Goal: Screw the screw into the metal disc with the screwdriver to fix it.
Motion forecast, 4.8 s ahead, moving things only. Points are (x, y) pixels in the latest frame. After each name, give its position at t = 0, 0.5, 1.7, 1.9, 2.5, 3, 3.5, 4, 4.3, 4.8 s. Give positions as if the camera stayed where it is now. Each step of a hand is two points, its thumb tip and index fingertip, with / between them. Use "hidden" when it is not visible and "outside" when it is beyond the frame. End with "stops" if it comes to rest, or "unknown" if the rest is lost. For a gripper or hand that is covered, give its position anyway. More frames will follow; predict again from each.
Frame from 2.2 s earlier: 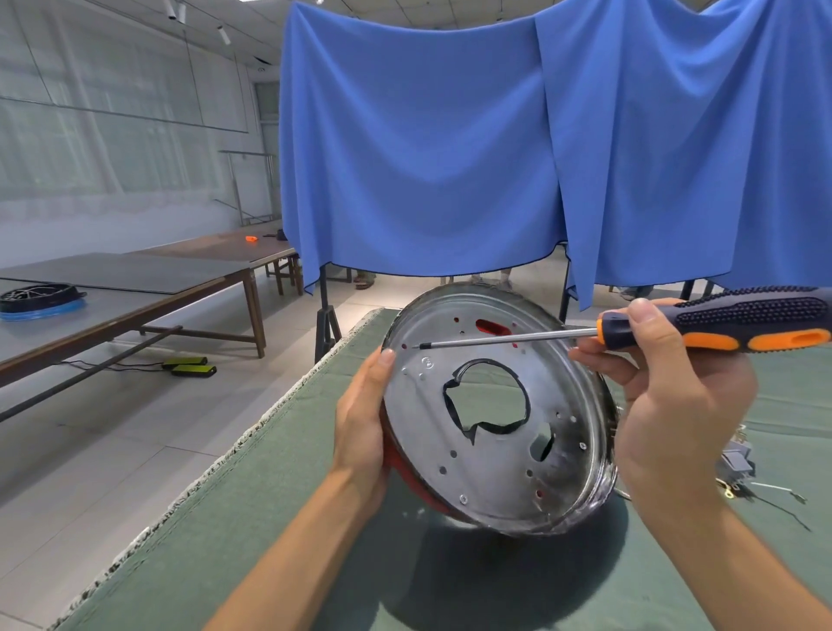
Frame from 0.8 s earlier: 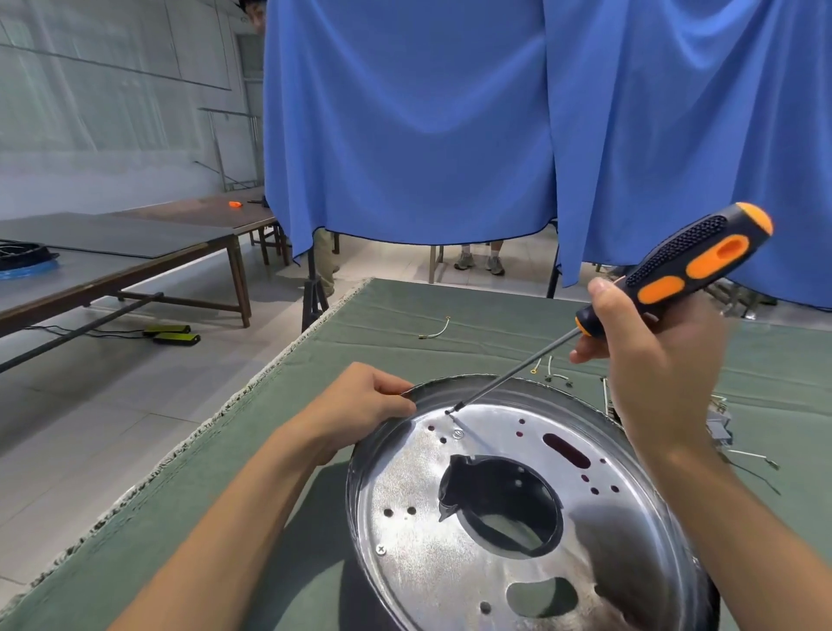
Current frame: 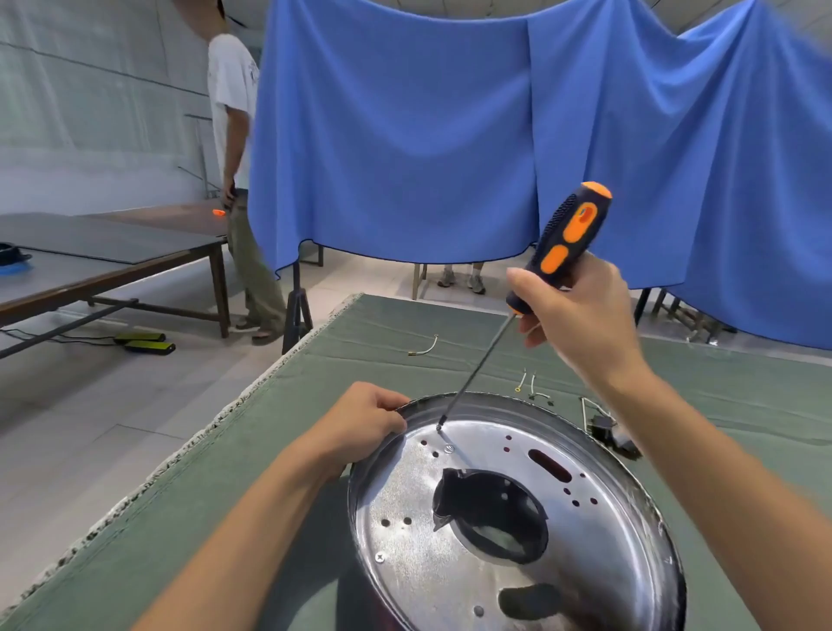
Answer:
orange and black screwdriver: (529, 291) (477, 265) (477, 272) (480, 272) (481, 277) (474, 274) (469, 277) (469, 290) (463, 290) (462, 288)
right hand: (511, 270)/(523, 288) (460, 258)/(489, 266) (449, 258)/(468, 275) (454, 260)/(476, 279) (464, 264)/(461, 268) (461, 215)/(483, 218) (467, 165)/(487, 188) (455, 201)/(494, 207) (437, 218)/(480, 221) (448, 230)/(459, 216)

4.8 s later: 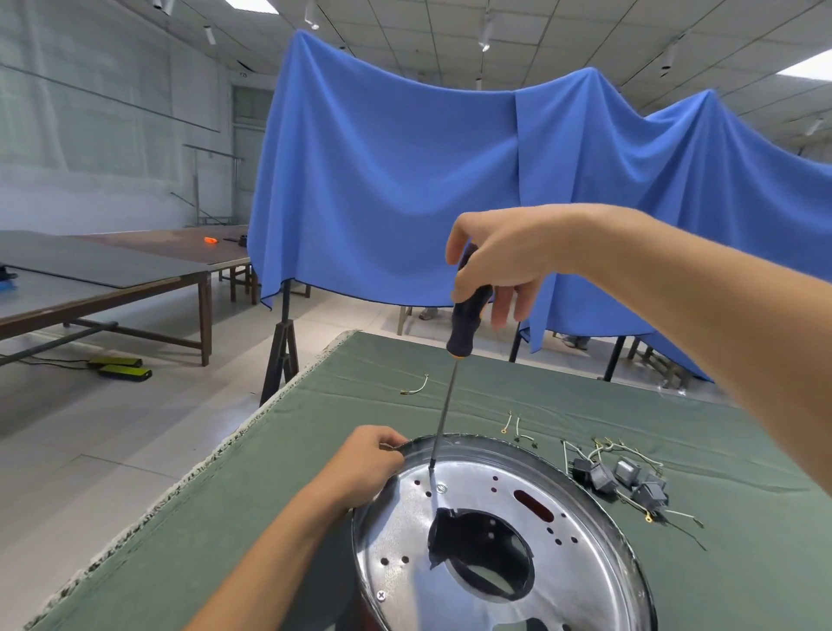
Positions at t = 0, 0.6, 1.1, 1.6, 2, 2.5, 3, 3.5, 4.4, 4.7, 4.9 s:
orange and black screwdriver: (462, 340) (487, 342) (498, 349) (480, 352) (483, 350) (470, 349) (478, 348) (480, 349) (467, 351) (478, 350) (480, 351)
right hand: (452, 291)/(461, 278) (476, 303)/(491, 291) (489, 292)/(525, 300) (468, 301)/(481, 287) (472, 291)/(502, 302) (455, 298)/(466, 288) (451, 295)/(484, 286) (470, 283)/(485, 292) (460, 300)/(467, 296) (466, 305)/(478, 298) (472, 308)/(488, 299)

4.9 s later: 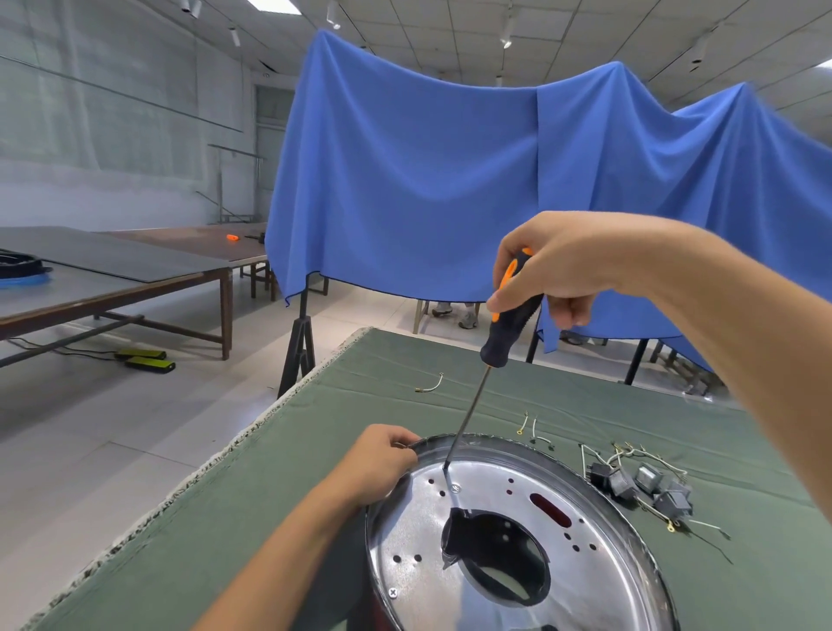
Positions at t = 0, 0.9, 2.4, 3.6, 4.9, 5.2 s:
orange and black screwdriver: (497, 349) (492, 346) (496, 339) (511, 328) (506, 459) (500, 464)
small screw: (445, 471) (444, 471) (445, 470) hidden (398, 453) hidden
left hand: (406, 460)/(432, 456) (405, 460)/(431, 456) (407, 459)/(433, 454) (404, 459)/(444, 459) (355, 447)/(374, 432) (405, 455)/(406, 447)
right hand: (489, 305)/(505, 296) (484, 290)/(504, 298) (490, 287)/(504, 279) (534, 281)/(560, 298) (488, 470)/(523, 488) (485, 476)/(516, 491)

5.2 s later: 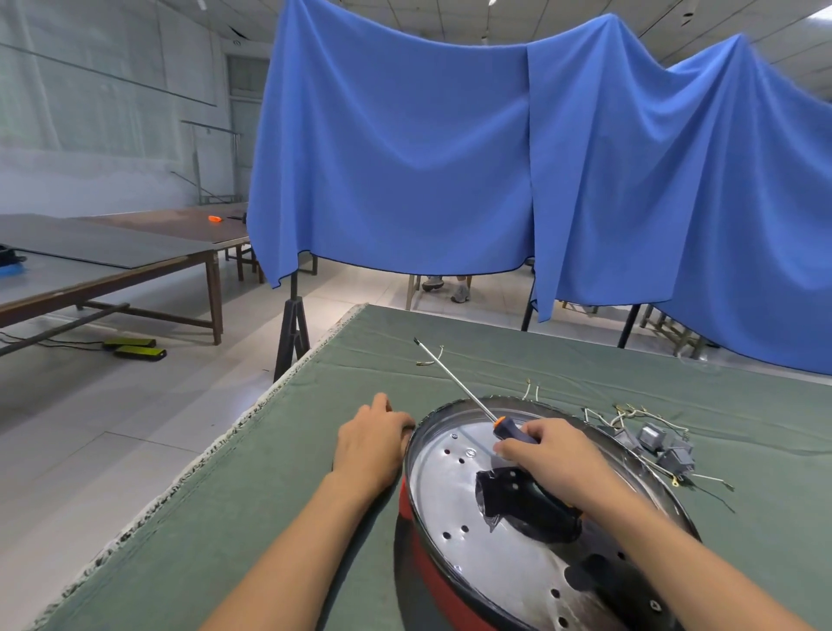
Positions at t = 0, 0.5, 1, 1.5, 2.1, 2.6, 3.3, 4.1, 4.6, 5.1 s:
orange and black screwdriver: (511, 432) (509, 434) (507, 434) (508, 434) (507, 434) (536, 411) (517, 408) (524, 405) (552, 396) (542, 429)
small screw: hidden hidden hidden hidden (379, 413) hidden hidden hidden hidden (371, 371)
left hand: (414, 428)/(414, 420) (387, 417)/(387, 424) (380, 406)/(385, 411) (393, 374)/(395, 377) (382, 422)/(405, 388) (475, 368)/(477, 352) (492, 402)/(519, 407) (495, 405)/(510, 411) (411, 355)/(423, 363) (366, 368)/(381, 366)
right hand: (496, 444)/(529, 457) (495, 445)/(528, 461) (495, 446)/(521, 462) (497, 447)/(523, 462) (498, 449)/(523, 463) (506, 416)/(529, 433) (490, 418)/(495, 423) (502, 412)/(504, 421) (515, 401)/(538, 404) (515, 441)/(544, 436)

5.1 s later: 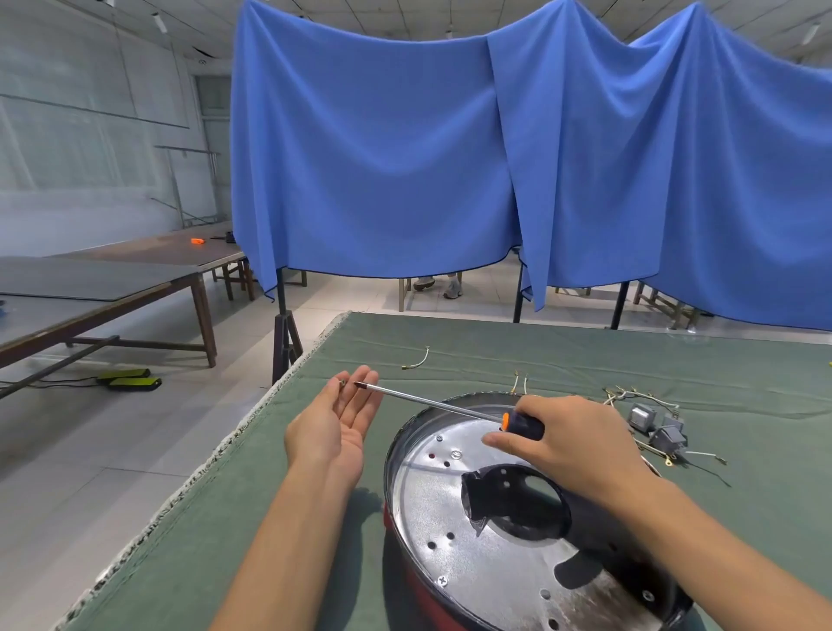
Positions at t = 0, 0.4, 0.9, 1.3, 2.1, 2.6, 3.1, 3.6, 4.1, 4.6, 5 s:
orange and black screwdriver: (521, 424) (524, 425) (523, 427) (525, 428) (527, 418) (536, 408) (577, 379) (540, 385) (548, 379) (603, 372) (620, 348)
metal disc with red base: (530, 519) (530, 519) (530, 519) (530, 519) (530, 519) (532, 517) (495, 456) (489, 457) (496, 464) (520, 490) (521, 496)
small screw: (343, 384) (352, 382) (351, 391) (353, 391) (362, 336) (450, 272) (542, 221) (586, 258) (576, 280) (565, 306) (511, 329)
left hand: (340, 381)/(354, 377) (350, 378)/(363, 377) (350, 387)/(362, 387) (351, 385)/(363, 384) (403, 368)/(421, 375) (407, 446)/(400, 450) (374, 434)/(387, 430) (376, 430)/(371, 435) (376, 435)/(378, 433) (402, 437)/(427, 423) (411, 418)/(413, 426)
right hand: (492, 441)/(526, 431) (493, 441)/(534, 437) (483, 439)/(534, 434) (485, 442)/(536, 438) (493, 427)/(543, 441) (533, 389)/(522, 365) (586, 372)/(549, 377) (550, 402)/(517, 376) (532, 409)/(532, 375) (561, 376)/(594, 361) (594, 333)/(602, 328)

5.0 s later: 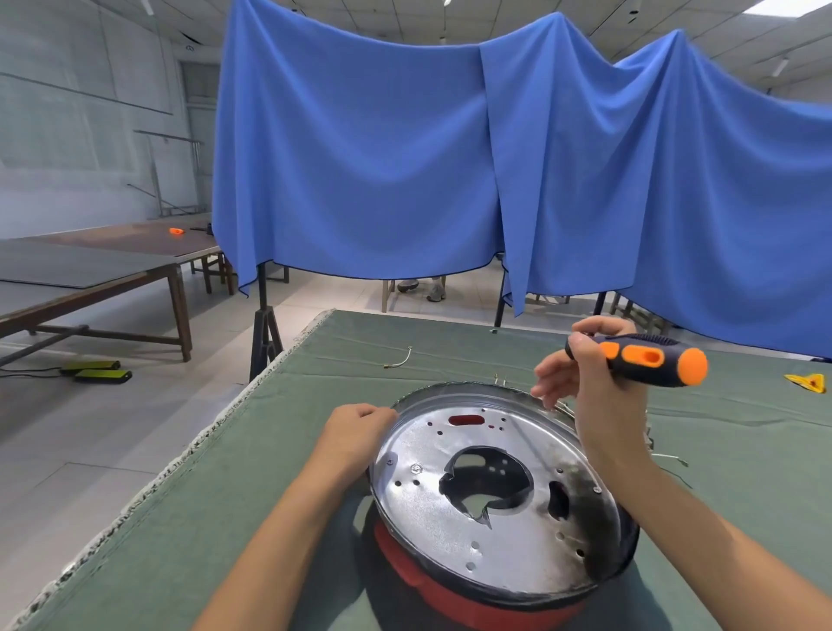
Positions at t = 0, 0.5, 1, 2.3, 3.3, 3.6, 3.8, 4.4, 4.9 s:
orange and black screwdriver: (594, 351) (602, 351) (573, 352) (587, 365) (575, 364) (584, 360) (581, 361) (586, 356) (591, 355)
metal disc with red base: (497, 492) (492, 523) (502, 545) stops
small screw: (493, 330) (443, 365) (408, 396) (419, 411) (422, 385) (426, 379) (424, 391) (433, 394) (446, 438)
left hand: (393, 415)/(394, 423) (390, 422)/(382, 437) (371, 452)/(389, 456) (418, 411)/(424, 409) (405, 437)/(403, 452) (416, 430)/(399, 442) (423, 438)/(415, 452) stops
right hand: (571, 337)/(578, 332) (599, 326)/(578, 348) (572, 320)/(555, 347) (588, 336)/(568, 360) (576, 339)/(555, 358) (588, 335)/(566, 354) (585, 333)/(565, 358) (590, 325)/(570, 355) (590, 322)/(580, 361)

